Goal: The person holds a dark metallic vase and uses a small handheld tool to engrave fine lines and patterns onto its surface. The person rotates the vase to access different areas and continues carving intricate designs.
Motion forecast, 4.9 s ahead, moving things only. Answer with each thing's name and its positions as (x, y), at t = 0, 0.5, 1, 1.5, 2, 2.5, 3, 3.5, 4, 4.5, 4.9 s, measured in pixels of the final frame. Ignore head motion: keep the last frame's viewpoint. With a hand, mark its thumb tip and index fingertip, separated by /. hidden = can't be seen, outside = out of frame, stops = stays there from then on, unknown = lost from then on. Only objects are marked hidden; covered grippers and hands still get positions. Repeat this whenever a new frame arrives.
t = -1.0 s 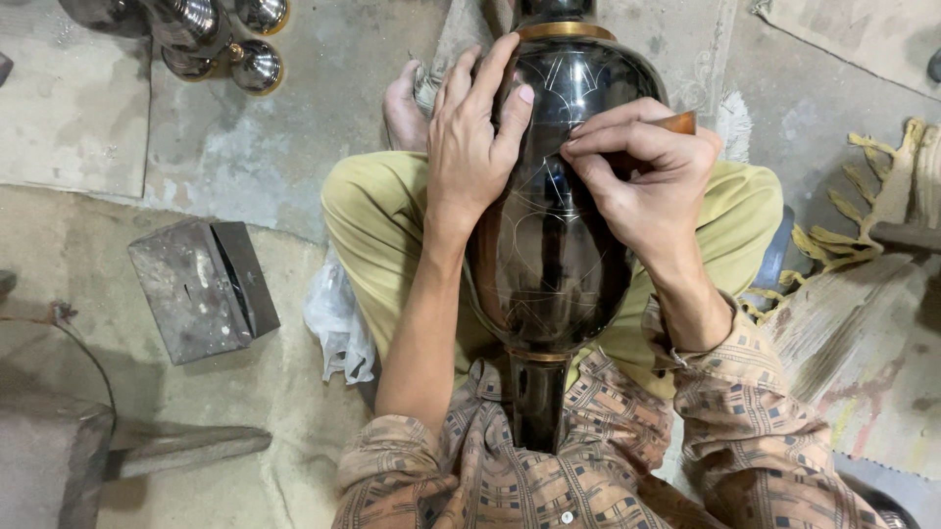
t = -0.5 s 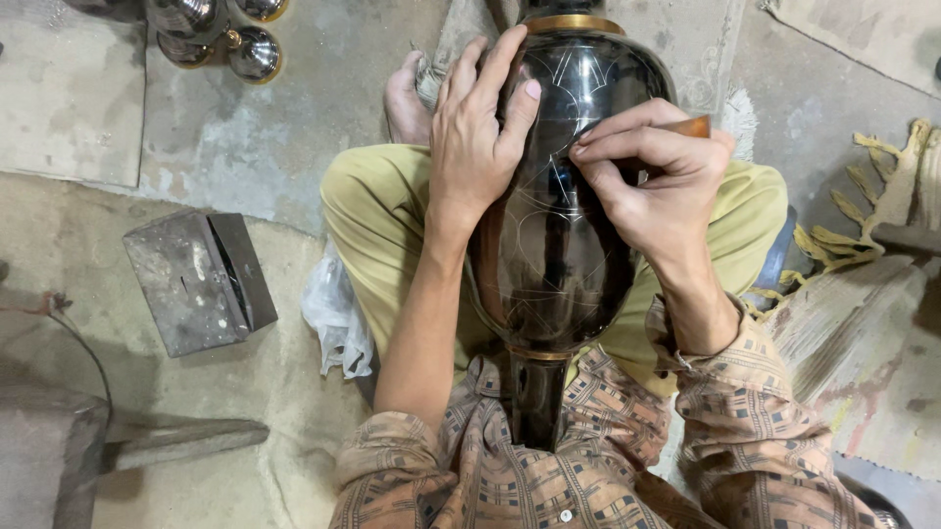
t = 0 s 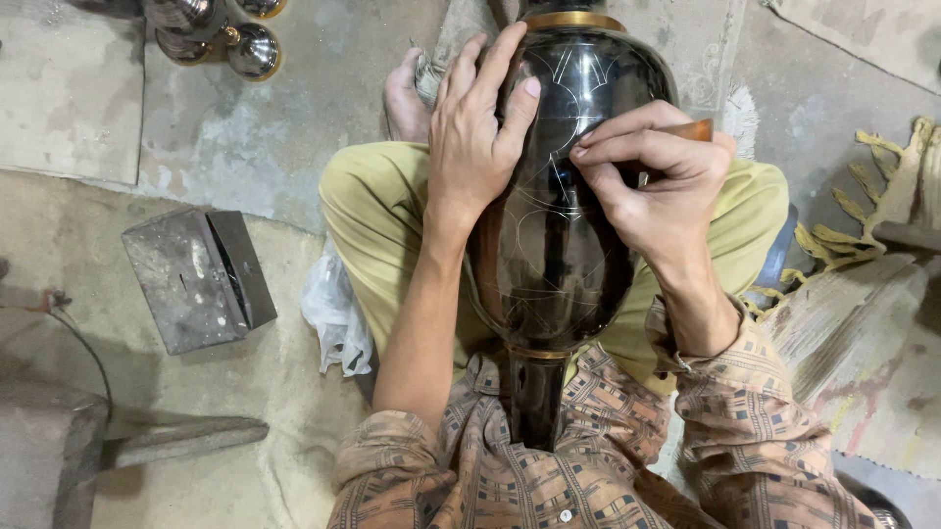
orange-handled engraving tool: (685, 132) (688, 141) (692, 154) (696, 165) (710, 174) (729, 174) (728, 178) (725, 184) (717, 188) (711, 193) (705, 201)
right hand: (594, 153)/(586, 152) (599, 163)/(588, 159) (598, 173)/(594, 173) (600, 182)/(598, 185) (605, 170)/(615, 174) (618, 149)/(632, 150) (616, 153)/(630, 157) (611, 161)/(626, 164) (608, 165)/(619, 169) (603, 171)/(615, 172) (602, 181)/(611, 182)

